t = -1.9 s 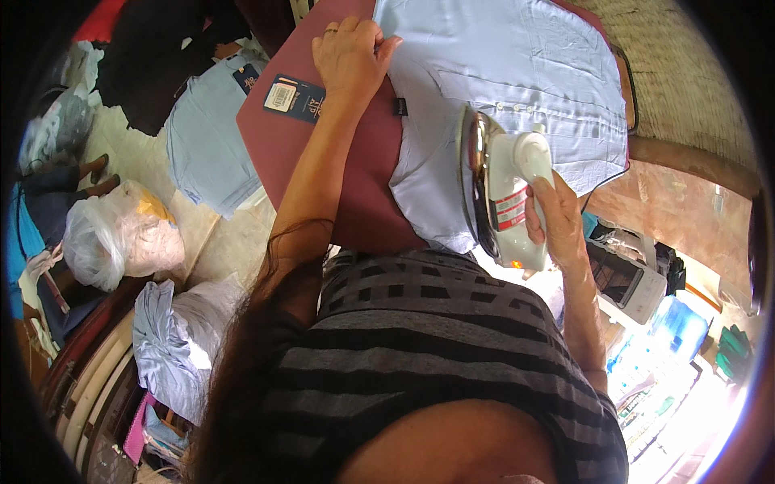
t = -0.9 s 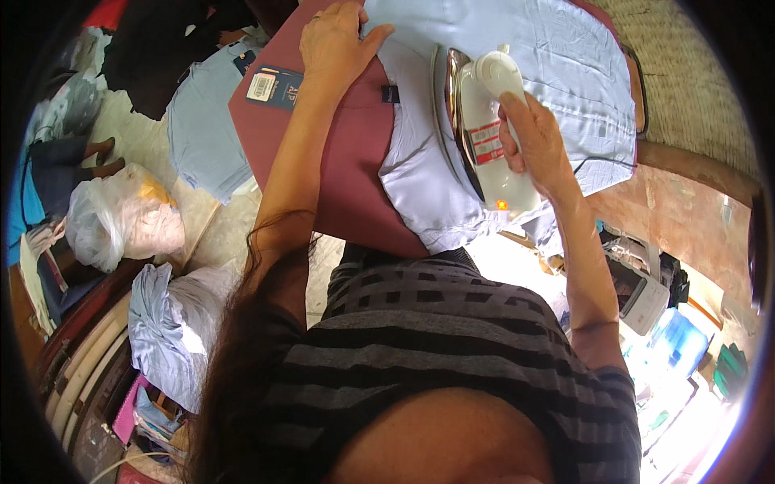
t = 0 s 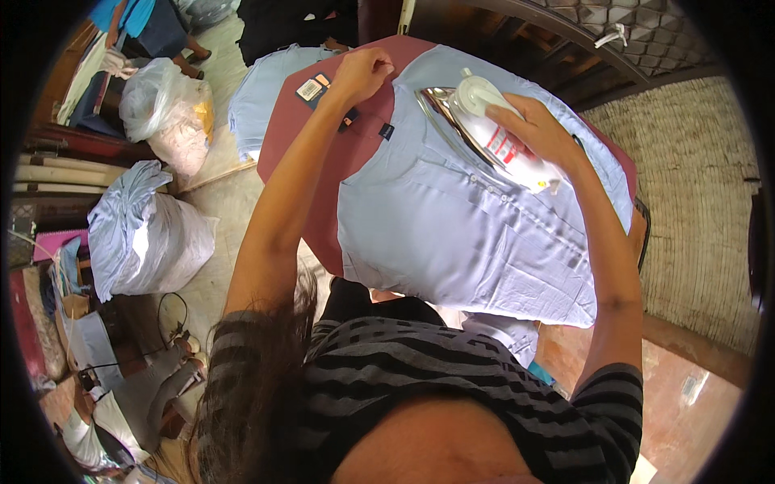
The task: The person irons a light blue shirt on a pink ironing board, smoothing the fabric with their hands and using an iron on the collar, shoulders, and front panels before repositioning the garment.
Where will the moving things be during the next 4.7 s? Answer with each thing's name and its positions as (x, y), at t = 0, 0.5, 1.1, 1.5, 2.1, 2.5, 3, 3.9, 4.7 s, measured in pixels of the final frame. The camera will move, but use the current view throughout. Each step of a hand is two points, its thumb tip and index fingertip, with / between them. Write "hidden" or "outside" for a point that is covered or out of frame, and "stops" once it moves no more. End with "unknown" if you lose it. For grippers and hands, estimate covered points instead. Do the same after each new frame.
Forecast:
white clothes iron: (492, 133) (467, 111) (477, 132) (479, 142) (393, 194) (415, 255) (414, 260) (628, 320) (636, 260)
light blue shirt: (472, 194) (472, 194) (472, 194) (472, 194) (472, 194) (472, 194) (472, 194) (472, 194) (493, 199)
left hand: (392, 69)/(385, 68) (384, 218)/(379, 200) (379, 212)/(366, 193) (352, 195)/(338, 180) (352, 236)/(339, 247) (350, 252)/(346, 262) (332, 250)/(337, 243) (440, 309)/(435, 317) (467, 309)/(463, 303)
right hand: (491, 112)/(490, 124) (455, 83)/(470, 100) (465, 110)/(465, 118) (478, 128)/(476, 131) (360, 181)/(377, 177) (395, 235)/(413, 232) (399, 252)/(409, 242) (652, 296)/(641, 310) (657, 238)/(647, 249)

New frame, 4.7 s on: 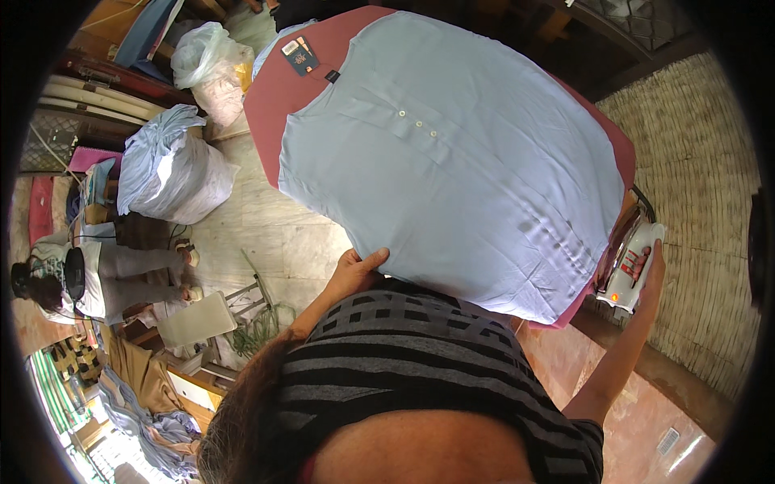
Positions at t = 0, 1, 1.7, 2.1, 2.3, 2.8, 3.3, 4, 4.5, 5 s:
white clothes iron: (630, 263) (630, 261) (635, 277) (521, 210) (368, 149) (347, 122) (345, 111) (342, 85) (369, 165) (570, 308)
light blue shirt: (451, 155) (468, 152) stops
left hand: (384, 246)/(390, 246) (360, 95)/(354, 93) (361, 94)/(367, 85) (366, 96)/(372, 89) (374, 96)/(380, 86) (369, 95)/(377, 88) (317, 131)/(308, 121) (316, 127)/(303, 119) (317, 123)/(302, 116) (366, 164)/(363, 162)
right hand: (659, 238)/(646, 251) (662, 247)/(649, 260) (666, 253)/(656, 269) (586, 230)/(569, 234) (423, 144)/(417, 160) (370, 112)/(374, 136) (367, 101)/(372, 124) (375, 74)/(376, 93) (395, 157)/(393, 168) (604, 302)/(591, 304)

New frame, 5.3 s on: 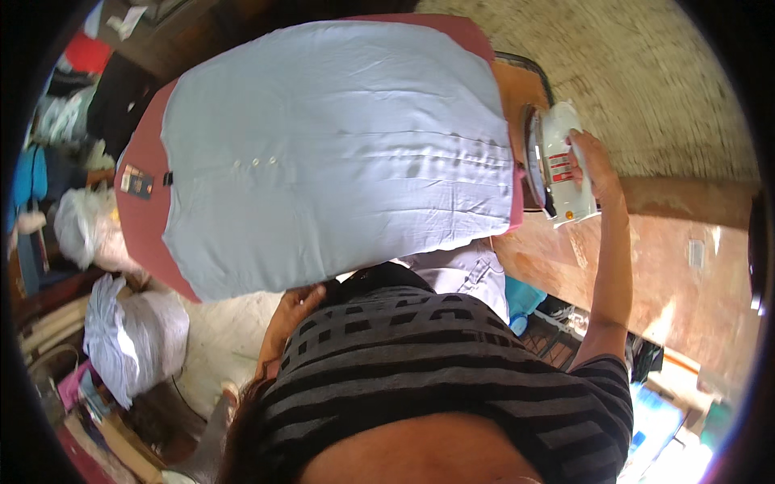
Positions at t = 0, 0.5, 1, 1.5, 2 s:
white clothes iron: (559, 165) (543, 129) (517, 122) (517, 122) hidden
light blue shirt: (339, 160) (309, 163) (235, 200) (206, 232) (369, 319)
left hand: (321, 293)/(317, 283) (330, 291)/(323, 279) (219, 371)/(197, 320) (107, 409)/(93, 378) (72, 348)/(53, 318)
right hand: (574, 129)/(569, 142) (558, 95)/(555, 104) (338, 48)/(355, 22) (249, 90)/(261, 83) (622, 373)/(641, 353)

